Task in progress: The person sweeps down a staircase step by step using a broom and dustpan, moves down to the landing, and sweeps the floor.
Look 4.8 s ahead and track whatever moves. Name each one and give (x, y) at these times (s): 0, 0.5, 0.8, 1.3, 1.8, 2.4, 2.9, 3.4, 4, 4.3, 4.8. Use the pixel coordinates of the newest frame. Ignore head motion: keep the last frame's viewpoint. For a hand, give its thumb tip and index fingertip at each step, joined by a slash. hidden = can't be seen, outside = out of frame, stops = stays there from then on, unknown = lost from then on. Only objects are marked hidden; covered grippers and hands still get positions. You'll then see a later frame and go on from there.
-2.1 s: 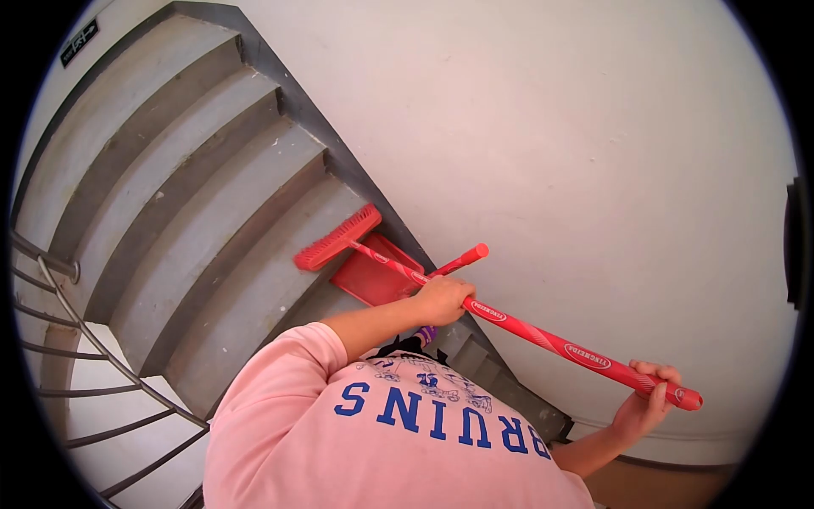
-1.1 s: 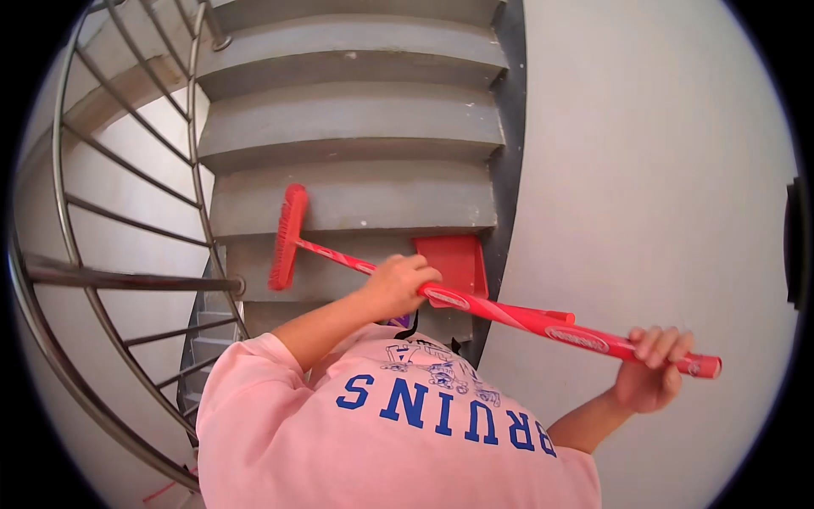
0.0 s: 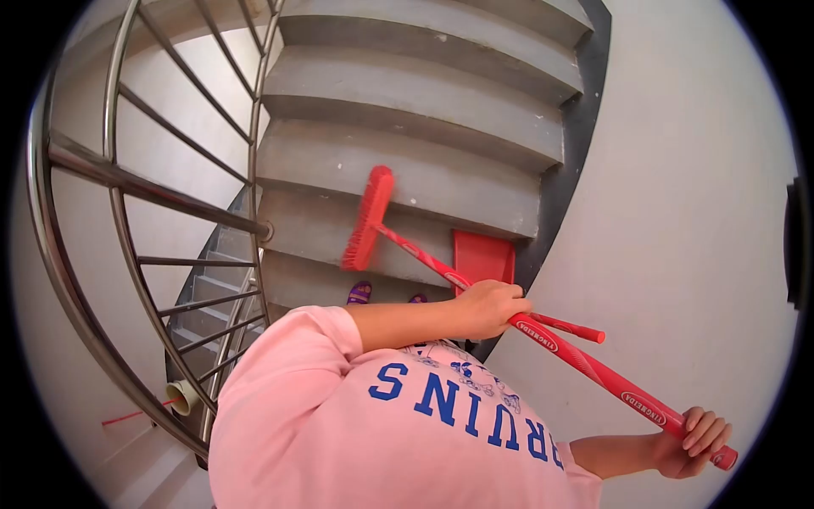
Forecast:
red broom: (455, 279) (274, 242) (279, 229) (305, 242) (291, 253) (312, 246) (464, 285) (415, 264) (391, 309) stops
red long-handled dustpan: (485, 261) (485, 261) (485, 261) (485, 261) (485, 261) (485, 261) (485, 261) (487, 275) (488, 292) (486, 313) (472, 350)
left hand: (518, 322)/(523, 313) (349, 244)/(352, 236) (345, 239)/(349, 234) (383, 269)/(389, 262) (376, 279)/(384, 273) (370, 265)/(376, 259) (456, 296)/(461, 291) (429, 280)/(433, 272) (396, 295)/(399, 286) stops
right hand: (704, 453)/(707, 448) (525, 221)/(523, 199) (456, 232)/(463, 214) (522, 309)/(534, 281) (562, 364)/(573, 327) (515, 311)/(523, 292) (631, 379)/(657, 355) (584, 329)/(584, 328) (553, 420)/(558, 419) (549, 442)/(553, 441) (526, 424)/(529, 423)

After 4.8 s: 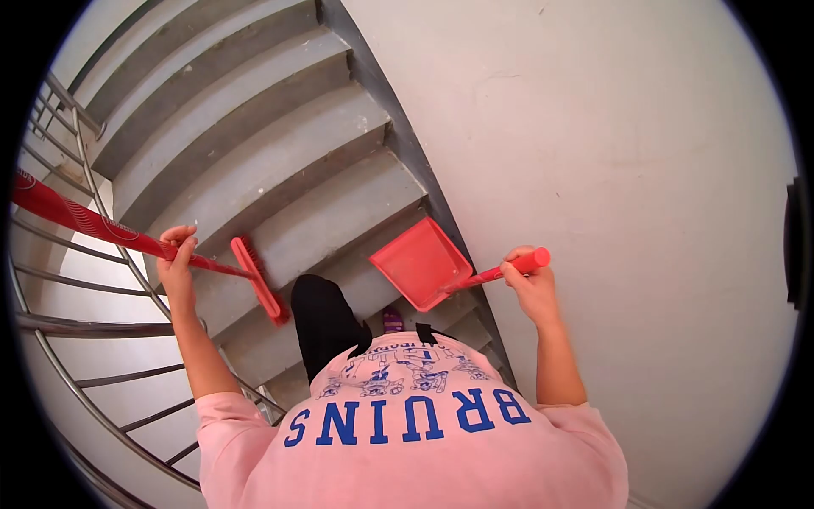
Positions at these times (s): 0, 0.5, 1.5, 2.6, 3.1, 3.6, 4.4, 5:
red broom: (200, 261) (202, 265) (213, 276) (179, 246) (247, 284) (280, 266) (259, 295) (251, 289)
red long-handled dustpan: (422, 263) (418, 259) (420, 255) (414, 257) (409, 253) stops
left hand: (190, 240)/(184, 229) (195, 245)/(190, 234) (203, 257)/(198, 246) (199, 261)/(200, 244) (283, 274)/(293, 263) (357, 263)/(363, 252) (331, 286)/(336, 274) (317, 282)/(319, 275)
right hand: (505, 267)/(510, 262) (482, 257)/(487, 254) (478, 252)/(485, 251) (487, 274)/(499, 252) (425, 215)/(435, 160) (594, 242)/(587, 198) (629, 219)/(608, 177) (473, 250)/(464, 235)

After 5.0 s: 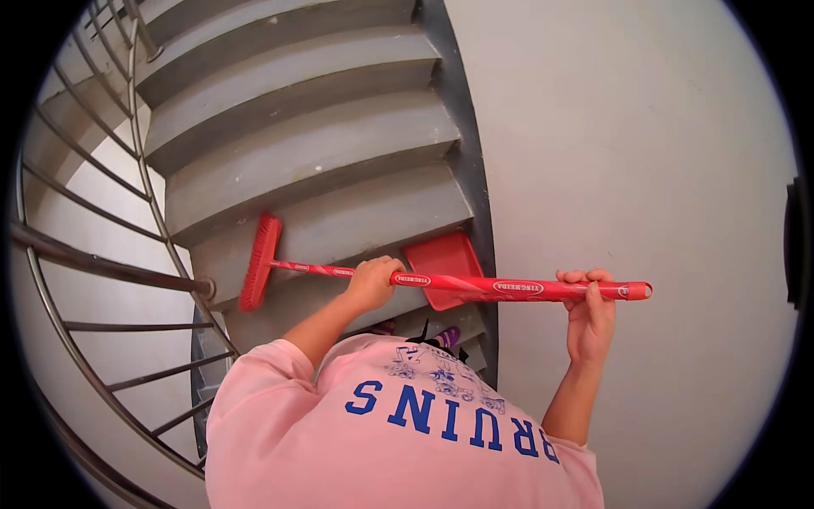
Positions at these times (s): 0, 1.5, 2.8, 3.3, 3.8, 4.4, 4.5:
red broom: (345, 272) (483, 246) (510, 242) (537, 286) (522, 312) (376, 368) (349, 383)
left hand: (395, 279)/(400, 273) (504, 287)/(508, 281) (511, 282)/(515, 274) (525, 319)/(532, 314) (541, 361)/(552, 357) (447, 343)/(442, 327) (412, 346)/(406, 332)
right hand: (598, 284)/(592, 272) (645, 392)/(642, 379) (634, 400)/(639, 389) (644, 454)/(647, 439) (685, 487)/(690, 478) (726, 269)/(724, 259) (669, 263)/(656, 256)

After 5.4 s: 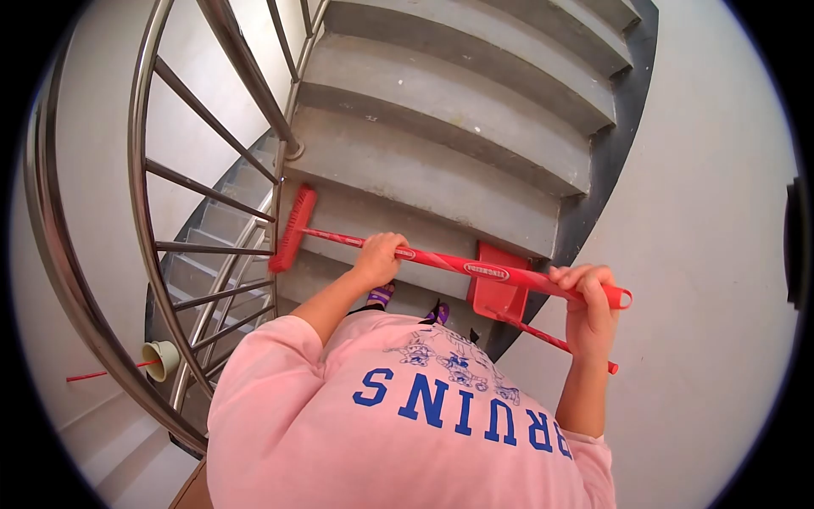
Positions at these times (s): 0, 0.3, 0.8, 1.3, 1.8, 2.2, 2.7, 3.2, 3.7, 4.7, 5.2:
red broom: (356, 242) (386, 257) (369, 248) (351, 238) (399, 268) (436, 288) (460, 306) (472, 347) (512, 398) (474, 378) (462, 369)
red long-handled dustpan: (500, 288) (500, 288) (500, 288) (500, 288) (500, 288) (500, 288) (500, 288) (500, 288) (500, 288) (506, 288) (493, 337)
left hand: (399, 256)/(402, 247) (432, 277)/(439, 266) (419, 258)/(427, 249) (391, 253)/(400, 246) (442, 293)/(447, 287) (472, 327)/(480, 321) (487, 346)/(501, 341) (492, 359)/(499, 355) (520, 397)/(530, 395) (473, 377)/(465, 373) (459, 373)/(452, 361)
right hand: (589, 279)/(582, 286) (643, 315)/(633, 323) (646, 290)/(639, 290) (571, 280)/(569, 281) (639, 356)/(631, 356) (663, 421)/(650, 420) (678, 464)/(663, 457) (615, 459)/(605, 448) (597, 495)/(601, 487) (606, 350)/(604, 351) (598, 436)/(595, 438)

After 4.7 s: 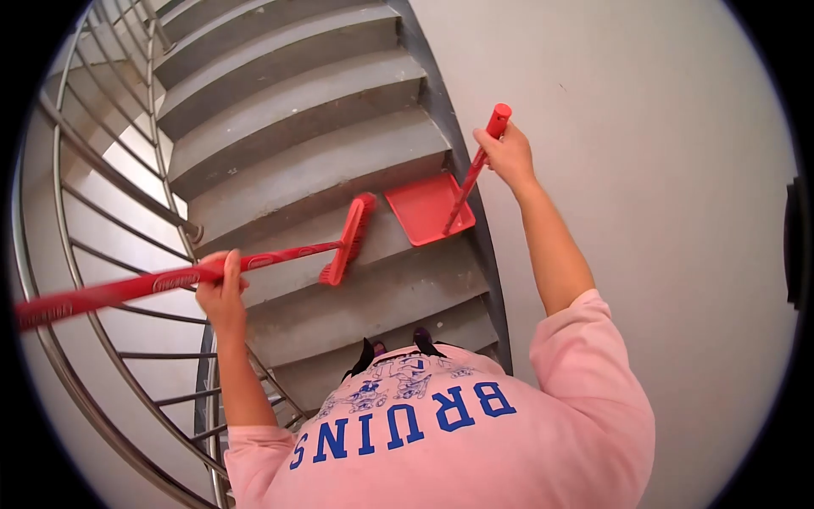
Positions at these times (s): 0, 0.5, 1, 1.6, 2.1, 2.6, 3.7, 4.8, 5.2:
red broom: (254, 261) (252, 263) (244, 259) (251, 260) (298, 236) (355, 189) (327, 261) (427, 269) (427, 246)
red long-handled dustpan: (431, 209) (448, 261) (457, 297) (454, 281) stops
left hand: (232, 254)/(231, 257) (214, 255)/(218, 253) (209, 249)/(210, 247) (216, 254)/(219, 252) (278, 222)/(274, 216) (372, 205)/(359, 201) (338, 254)/(342, 257) (482, 291)/(482, 301) (441, 235)/(442, 241)
right hand: (479, 132)/(489, 140) (595, 245)/(599, 253) (536, 289)/(540, 293) (522, 285)/(527, 286) (529, 280)/(535, 280) (547, 302)/(558, 284) (643, 263)/(605, 277) unknown

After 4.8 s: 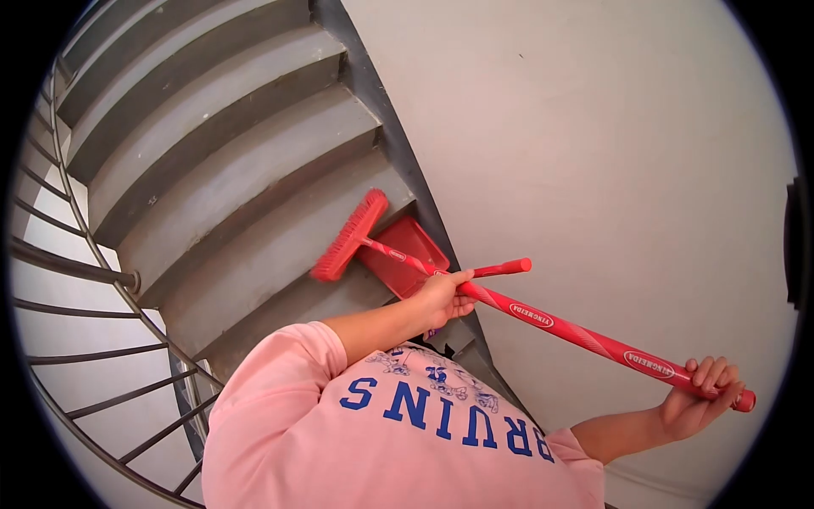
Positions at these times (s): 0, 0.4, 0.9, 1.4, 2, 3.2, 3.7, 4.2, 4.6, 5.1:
red broom: (425, 267) (413, 241) (412, 247) (444, 280) (424, 231) (416, 297) (301, 411) (260, 392) (251, 381) (279, 395)
left hand: (470, 271)/(473, 281) (405, 222)/(407, 227) (433, 247)/(438, 260) (471, 283)/(471, 293) (440, 234)/(440, 241) (475, 288)/(477, 297) (326, 355)/(330, 361) (265, 363)/(269, 368) (258, 358)/(260, 361) (290, 364)/(292, 368)
right hand: (737, 385)/(718, 388) (637, 344)/(616, 348) (668, 384)/(640, 380) (715, 437)/(689, 422) (632, 390)/(606, 376) (757, 394)/(746, 374) (675, 233)/(657, 247) (337, 340)/(325, 327) (312, 346)/(306, 336) (381, 379)/(373, 375)

